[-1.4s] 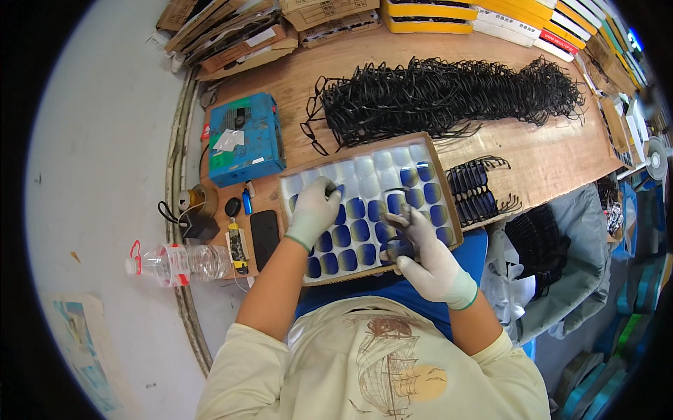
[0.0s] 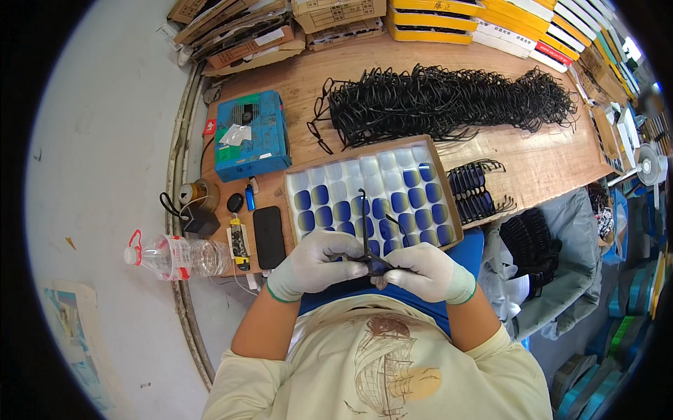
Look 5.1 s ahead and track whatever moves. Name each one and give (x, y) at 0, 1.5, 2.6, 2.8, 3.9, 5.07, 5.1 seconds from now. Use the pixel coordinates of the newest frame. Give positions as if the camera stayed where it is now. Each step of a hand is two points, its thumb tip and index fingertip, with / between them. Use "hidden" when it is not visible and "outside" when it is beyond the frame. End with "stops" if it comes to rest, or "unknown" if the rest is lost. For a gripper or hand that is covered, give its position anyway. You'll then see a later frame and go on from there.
black sunglasses frame: (373, 260) (371, 248) (374, 232) (380, 232) (487, 187) stops
black sunglasses frame: (319, 130) (319, 130) (319, 130) (319, 130) (322, 219) (360, 255) (360, 254)
blue tinted lens: (375, 266) (374, 250) (379, 234) (384, 234) hidden hidden hidden
blue tinted lens: (411, 177) (411, 177) (411, 177) (411, 177) (411, 181) (364, 256) (364, 256)
left hand: (361, 269)/(363, 262) (359, 255)/(364, 245) (373, 251)/(371, 235) (371, 243)/(373, 224) (325, 225)/(325, 218) (353, 265)/(357, 266) (353, 265)/(357, 265)
right hand: (390, 273)/(384, 278) (382, 263)/(369, 262) (382, 248)/(376, 247) (395, 242)/(393, 237) (410, 196)/(413, 185) (379, 258)/(379, 263) (379, 258)/(379, 263)

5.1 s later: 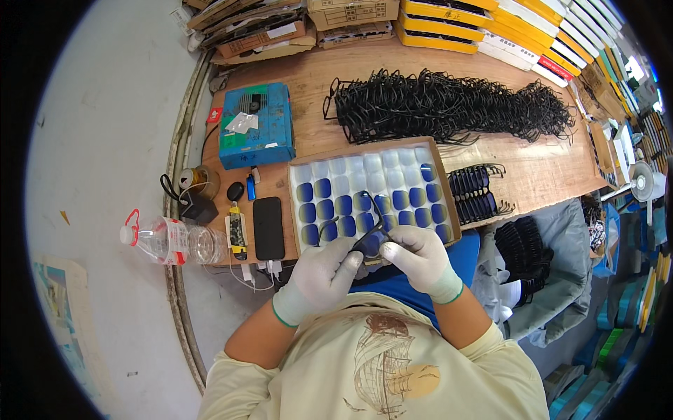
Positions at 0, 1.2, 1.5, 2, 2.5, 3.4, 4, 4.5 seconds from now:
black sunglasses frame: (366, 244) (398, 244) (408, 194) (378, 228) (366, 246) (366, 238) (368, 244) (369, 245)
blue tinted lens: (371, 245) (392, 248) (415, 212) hidden hidden hidden hidden hidden
blue tinted lens: (323, 188) (319, 189) (318, 189) (365, 230) (370, 248) (368, 236) (367, 239) (369, 242)
left hand: (359, 254)/(361, 255) (339, 191)/(329, 179) (324, 193)/(309, 184) (359, 235)/(345, 222) (356, 256)/(361, 246) (361, 250)/(357, 252) (349, 248)/(359, 261) (351, 254)/(359, 259)
right hand: (384, 249)/(382, 255) (402, 256)/(401, 243) (418, 228)/(406, 202) (381, 261)/(373, 232) (379, 264)/(367, 266) (375, 253)/(369, 241) (382, 266)/(367, 253) (383, 263)/(372, 258)

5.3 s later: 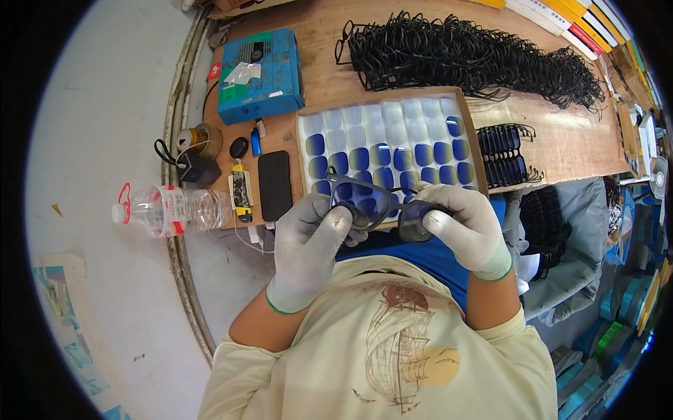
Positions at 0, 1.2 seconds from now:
black sunglasses frame: (391, 209) (395, 228)
blue tinted lens: (361, 203) (366, 233)
left hand: (338, 210)/(350, 212) (369, 255)/(363, 228)

